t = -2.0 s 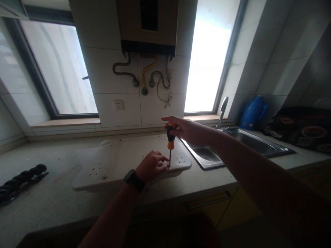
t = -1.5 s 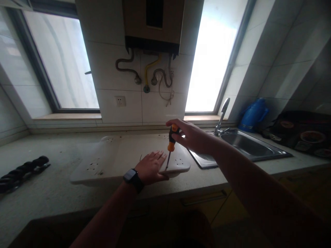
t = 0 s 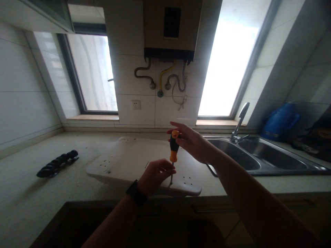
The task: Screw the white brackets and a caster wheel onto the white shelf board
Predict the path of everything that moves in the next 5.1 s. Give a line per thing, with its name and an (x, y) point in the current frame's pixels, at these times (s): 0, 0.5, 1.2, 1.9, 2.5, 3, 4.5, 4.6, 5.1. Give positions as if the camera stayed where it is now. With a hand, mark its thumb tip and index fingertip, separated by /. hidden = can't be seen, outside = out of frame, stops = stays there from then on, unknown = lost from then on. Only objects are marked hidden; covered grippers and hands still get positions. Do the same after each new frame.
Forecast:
orange and black screwdriver: (174, 153) (177, 154) (176, 153) (179, 154) (178, 154) (177, 154) (176, 158) (178, 159) (185, 165)
left hand: (177, 171)/(174, 170) (176, 177)/(174, 175) (175, 178)/(176, 175) (176, 178)/(177, 176) (175, 178)/(177, 177) (174, 178)/(177, 176) (175, 183)/(180, 181) (175, 183)/(180, 181) (174, 185)/(176, 182)
right hand: (177, 140)/(169, 126) (171, 142)/(179, 135) (175, 143)/(176, 133) (172, 142)/(186, 137) (179, 142)/(174, 133) (170, 142)/(172, 133) (171, 150)/(174, 137) (174, 150)/(177, 137) (185, 153)/(194, 150)

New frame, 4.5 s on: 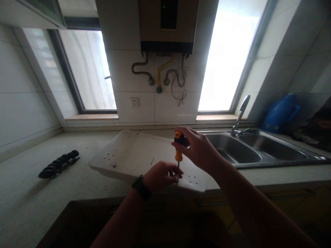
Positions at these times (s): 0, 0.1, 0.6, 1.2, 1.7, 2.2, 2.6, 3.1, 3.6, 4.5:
orange and black screwdriver: (179, 154) (181, 155) (188, 160) (177, 163) (177, 163) (177, 162) (179, 163) (176, 166) (180, 167) (183, 164)
left hand: (179, 178)/(184, 176) (179, 179)/(184, 176) (178, 181)/(179, 178) (176, 184)/(170, 182) (177, 184)/(170, 179) (176, 184)/(171, 180) (175, 183)/(171, 180) (174, 185)/(173, 182) (175, 185)/(175, 182) (176, 183)/(173, 180)
right hand: (174, 145)/(176, 133) (177, 145)/(179, 133) (187, 148)/(197, 145) (185, 155)/(173, 141) (176, 155)/(179, 147) (182, 154)/(178, 145) (180, 154)/(178, 140) (174, 161)/(172, 147) (185, 158)/(179, 148) (187, 157)/(183, 139)

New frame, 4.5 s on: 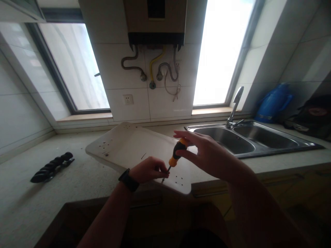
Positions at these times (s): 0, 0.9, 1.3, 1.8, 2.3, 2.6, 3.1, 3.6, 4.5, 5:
orange and black screwdriver: (174, 159) (171, 160) (193, 149) (212, 161) (198, 166) (194, 163) (194, 169) (187, 191) (197, 173) (194, 165)
white shelf board: (140, 153) (140, 153) (140, 154) (142, 156) (142, 154) (144, 154) (144, 155) (145, 156) (147, 147) (147, 143)
left hand: (169, 179)/(167, 175) (168, 178)/(170, 176) (165, 177)/(171, 168) (160, 173)/(163, 165) (156, 169)/(159, 167) (136, 180)/(136, 168) unknown
right hand: (178, 152)/(174, 134) (172, 156)/(172, 144) (206, 133)/(203, 124) (219, 142)/(218, 142) (195, 148)/(197, 150) (190, 144)/(191, 146) (185, 149)/(187, 152) (175, 167)/(177, 170) (178, 153)/(180, 160) (176, 153)/(178, 157)

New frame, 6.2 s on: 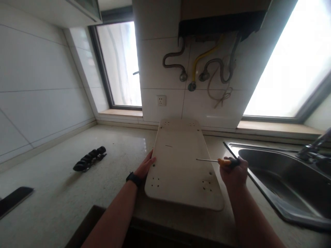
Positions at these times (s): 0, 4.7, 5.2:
orange and black screwdriver: (221, 162) (208, 159) (207, 167)
black caster wheel: hidden (156, 168) (156, 178)
left hand: (154, 158)/(155, 150) (148, 167)/(153, 159) (149, 186)/(154, 175)
right hand: (236, 156)/(233, 157) (212, 162)/(219, 155) (213, 165)/(216, 158)

